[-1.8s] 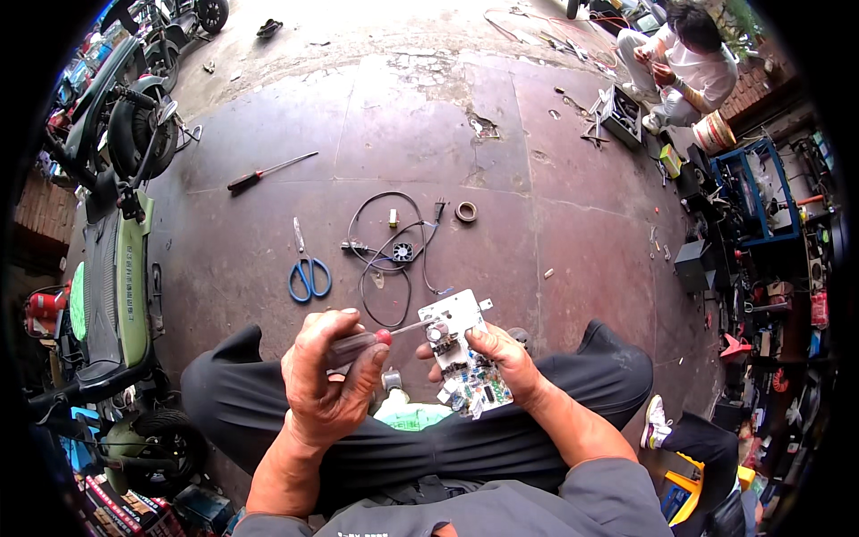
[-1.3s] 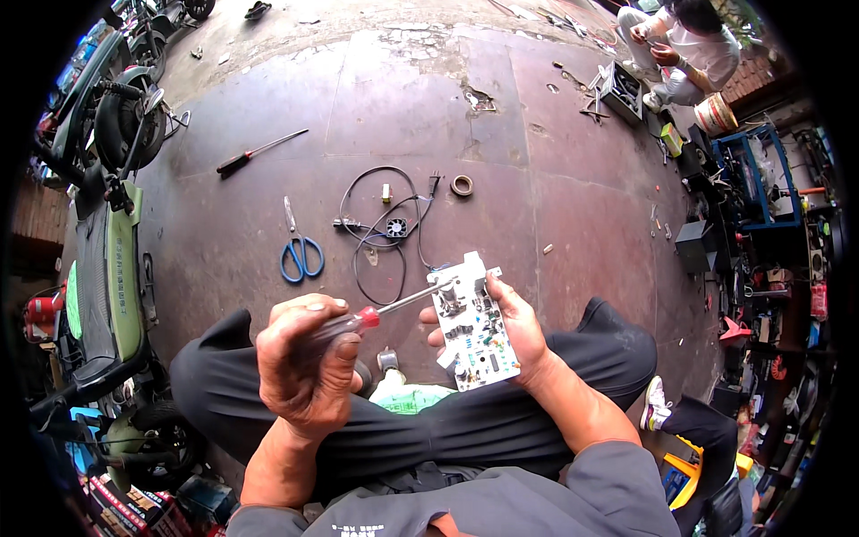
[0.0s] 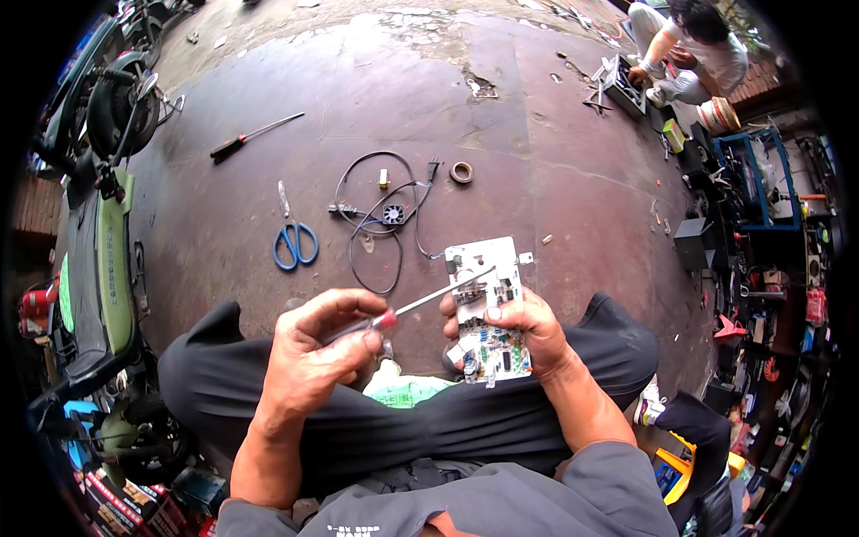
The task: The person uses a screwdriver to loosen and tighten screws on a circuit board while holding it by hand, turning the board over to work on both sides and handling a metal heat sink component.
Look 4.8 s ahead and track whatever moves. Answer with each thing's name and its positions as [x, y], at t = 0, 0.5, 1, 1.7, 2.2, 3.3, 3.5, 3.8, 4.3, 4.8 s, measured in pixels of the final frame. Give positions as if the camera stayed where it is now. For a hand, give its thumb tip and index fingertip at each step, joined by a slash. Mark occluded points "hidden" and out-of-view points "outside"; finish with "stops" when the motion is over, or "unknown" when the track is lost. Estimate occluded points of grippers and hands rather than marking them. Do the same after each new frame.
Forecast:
red-handled screwdriver: [395, 314] [375, 330] [394, 337] [374, 334] [373, 332] [391, 300] [421, 303] [377, 273] [380, 279] [387, 277]
circuit board with metal heat sink: [489, 310] [480, 324] [481, 316] [476, 336] [475, 328] [463, 309] [462, 304] [446, 304] [439, 313] [442, 324]
left hand: [380, 337]/[380, 307] [363, 348]/[360, 318] [385, 359]/[382, 330] [356, 356]/[358, 325] [363, 352]/[360, 323] [395, 341]/[375, 293] [407, 330]/[414, 289] [403, 308]/[396, 291] [406, 315]/[407, 295] [416, 311]/[413, 294]
right hand: [490, 315]/[456, 291] [464, 339]/[439, 315] [466, 329]/[449, 306] [473, 361]/[441, 335] [463, 345]/[436, 319] [451, 320]/[445, 283] [456, 316]/[454, 276] [441, 330]/[463, 254] [442, 335]/[457, 260] [439, 346]/[435, 289]

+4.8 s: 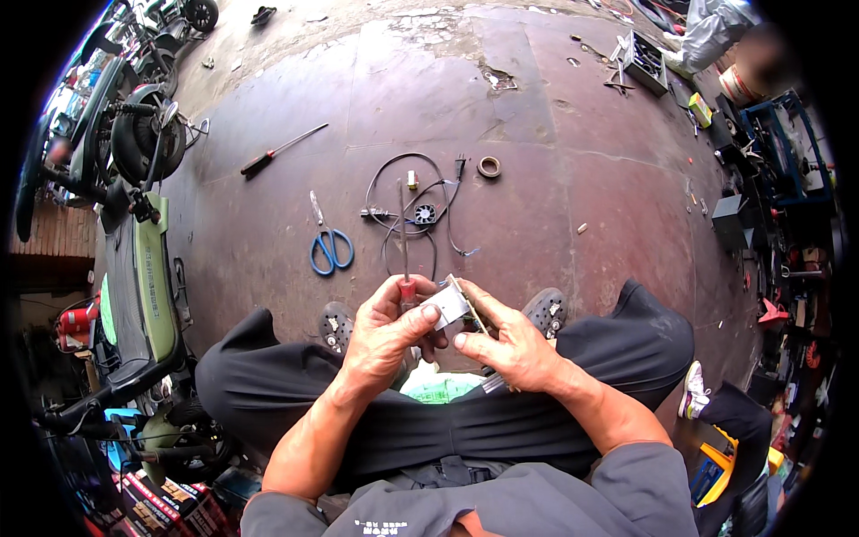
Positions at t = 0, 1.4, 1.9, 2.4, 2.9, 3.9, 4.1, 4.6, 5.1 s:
red-handled screwdriver: [407, 275] [412, 280] [392, 276] [398, 280] [393, 281] [412, 284] [416, 286] [431, 297] [436, 298]
circuit board with metal heat sink: [464, 320] [479, 352] [462, 346] [460, 336] [468, 328] [464, 327] [463, 331] [463, 337] [467, 339]
left hand: [435, 307]/[435, 291] [433, 312]/[436, 301] [422, 308]/[420, 299] [417, 296]/[425, 295] [414, 305]/[424, 295] [440, 328]/[436, 300] [444, 331]/[436, 303] [457, 340]/[449, 317] [461, 344]/[450, 318]
right hand: [462, 341]/[460, 285] [478, 311]/[446, 333] [464, 324]/[468, 286] [475, 298]/[463, 298] [488, 293]/[465, 293] [481, 298]/[471, 279] [471, 305]/[467, 275] [470, 320]/[468, 274] [483, 316]/[470, 276]

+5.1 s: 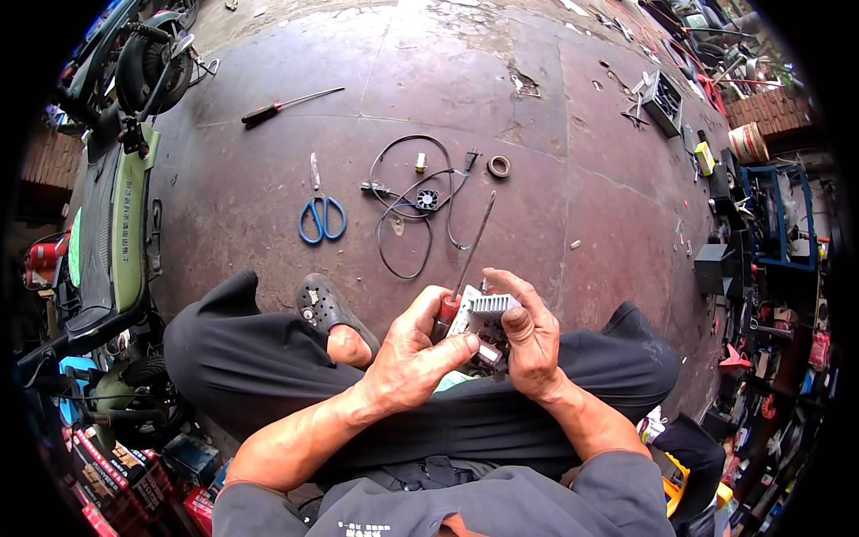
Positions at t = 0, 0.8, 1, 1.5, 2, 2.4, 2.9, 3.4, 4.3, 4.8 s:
red-handled screwdriver: [456, 289] [464, 295] [456, 292] [423, 273] [423, 273] [430, 272] [429, 272] [428, 271] [428, 283] [421, 279]
circuit board with metal heat sink: [483, 336] [489, 337] [488, 341] [471, 345] [473, 346] [478, 345] [474, 335] stops
left hand: [476, 341]/[467, 312] [478, 346]/[476, 317] [472, 336]/[468, 314] [436, 292]/[442, 294] [432, 289]/[445, 296] [439, 290]/[448, 295] [448, 300]/[447, 292] [447, 296]/[445, 288] [470, 327]/[443, 305] [465, 324]/[439, 307]
right hand: [510, 315]/[493, 272] [525, 277]/[493, 274] [515, 272]/[484, 281] [501, 276]/[472, 286] [500, 279]/[473, 286] [505, 277]/[479, 285] [514, 273]/[483, 281] [517, 274]/[481, 283] [500, 288]/[475, 286] [483, 308]/[492, 276]

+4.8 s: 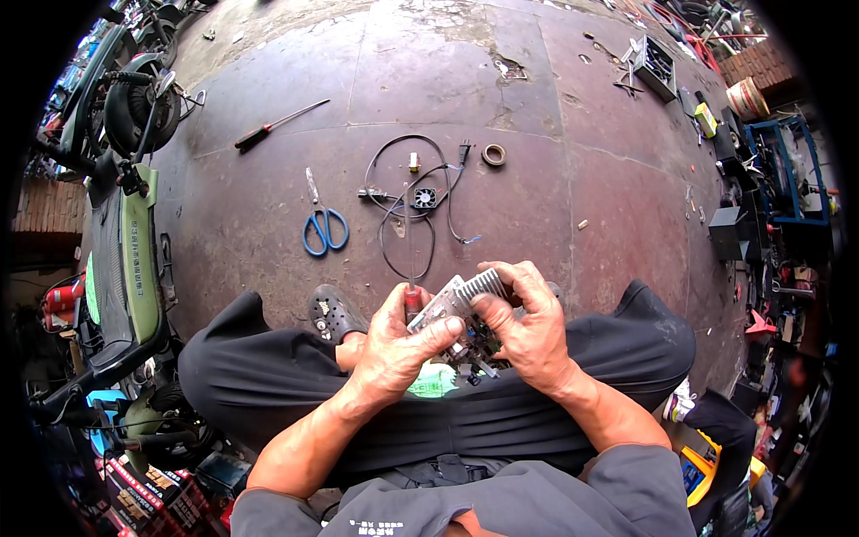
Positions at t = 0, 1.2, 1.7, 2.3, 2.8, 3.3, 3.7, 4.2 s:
red-handled screwdriver: [411, 282] [395, 283] [401, 281] [389, 276] [374, 265] [427, 288] [452, 309] [445, 310]
circuit board with metal heat sink: [464, 333] [441, 338] [444, 338] [441, 336] [445, 322] [511, 265] stops
left hand: [458, 322]/[433, 307] [437, 314]/[415, 306] [441, 319]/[426, 310] [431, 312]/[415, 299] [395, 276]/[397, 287] [431, 318]/[426, 285] [440, 344]/[445, 303] [439, 337]/[435, 298]
right hand: [476, 303]/[484, 270] [457, 347]/[467, 303] [467, 317]/[470, 300] [482, 302]/[479, 279] [463, 317]/[451, 302] [528, 263]/[512, 250] [533, 263]/[525, 241] [545, 246]/[523, 241]

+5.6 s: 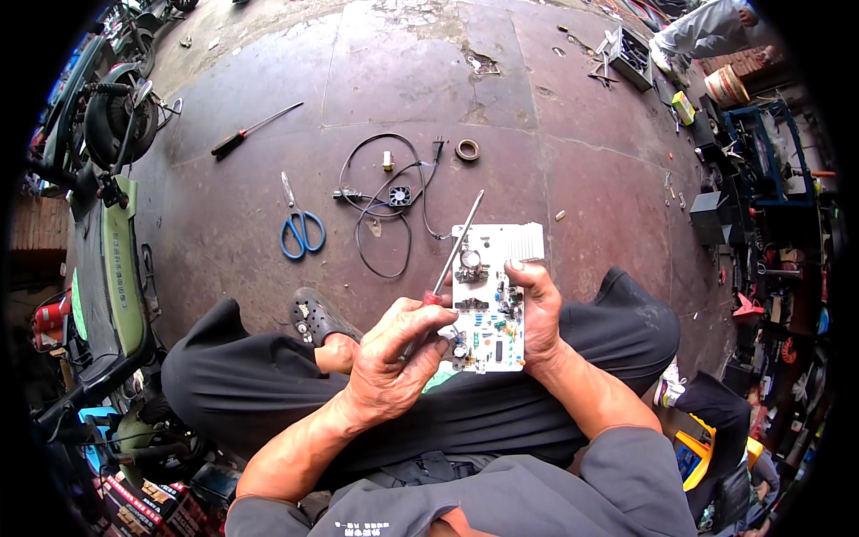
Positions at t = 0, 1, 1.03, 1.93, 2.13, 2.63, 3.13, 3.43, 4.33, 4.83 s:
red-handled screwdriver: [436, 289] [436, 320] [435, 321] [441, 326] [438, 326] [422, 320] [436, 310] [441, 346] [456, 366] [453, 365]
circuit board with metal heat sink: [489, 298] [545, 259] [548, 257] [551, 256] [545, 257] [513, 238] [536, 237] [536, 285] stops
left hand: [441, 344]/[450, 314] [424, 359]/[426, 316] [422, 361]/[425, 318] [425, 365]/[431, 324] [425, 364]/[430, 323] [419, 347]/[424, 311] [426, 344]/[427, 307] [435, 374]/[432, 339] [465, 393]/[468, 362] [462, 392]/[463, 358]
right hand: [511, 261]/[464, 256] [571, 220]/[547, 207] [573, 219]/[549, 205] [562, 231]/[543, 204] [557, 231]/[538, 206] [513, 230]/[528, 195] [527, 228]/[525, 202] [533, 268]/[532, 244] [532, 279]/[542, 224] [533, 280]/[544, 224]

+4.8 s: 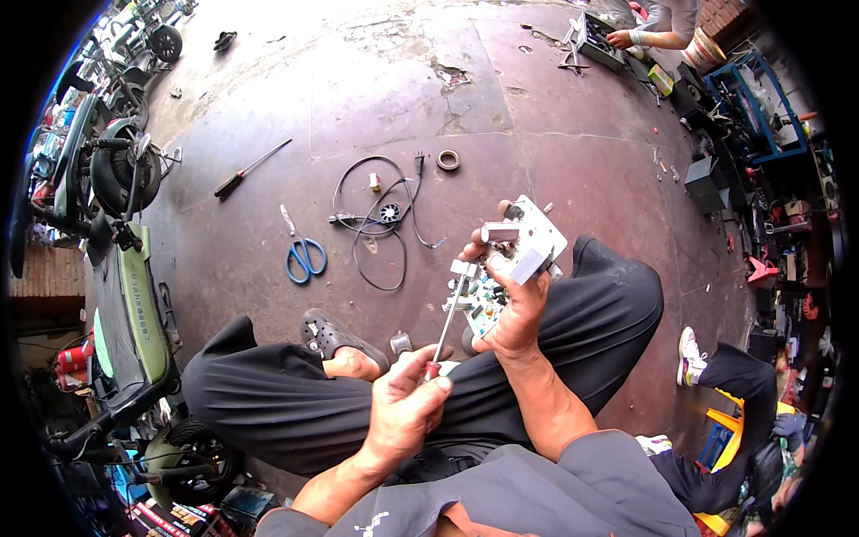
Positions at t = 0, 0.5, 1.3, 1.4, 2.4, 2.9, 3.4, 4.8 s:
red-handled screwdriver: [438, 354] [458, 342] [449, 341] [452, 342] [432, 371] [436, 376] [446, 381] [431, 313]
left hand: [448, 379]/[448, 348] [470, 368]/[459, 334] [450, 367]/[452, 332] [442, 369]/[449, 337] [430, 397]/[427, 363] [439, 391]/[434, 360] [446, 398]/[440, 369] [451, 312]/[452, 309]
right hand: [497, 264]/[504, 211] [521, 245]/[519, 208] [532, 240]/[514, 201] [517, 247]/[493, 216] [520, 240]/[499, 210] [517, 235]/[504, 229] stops

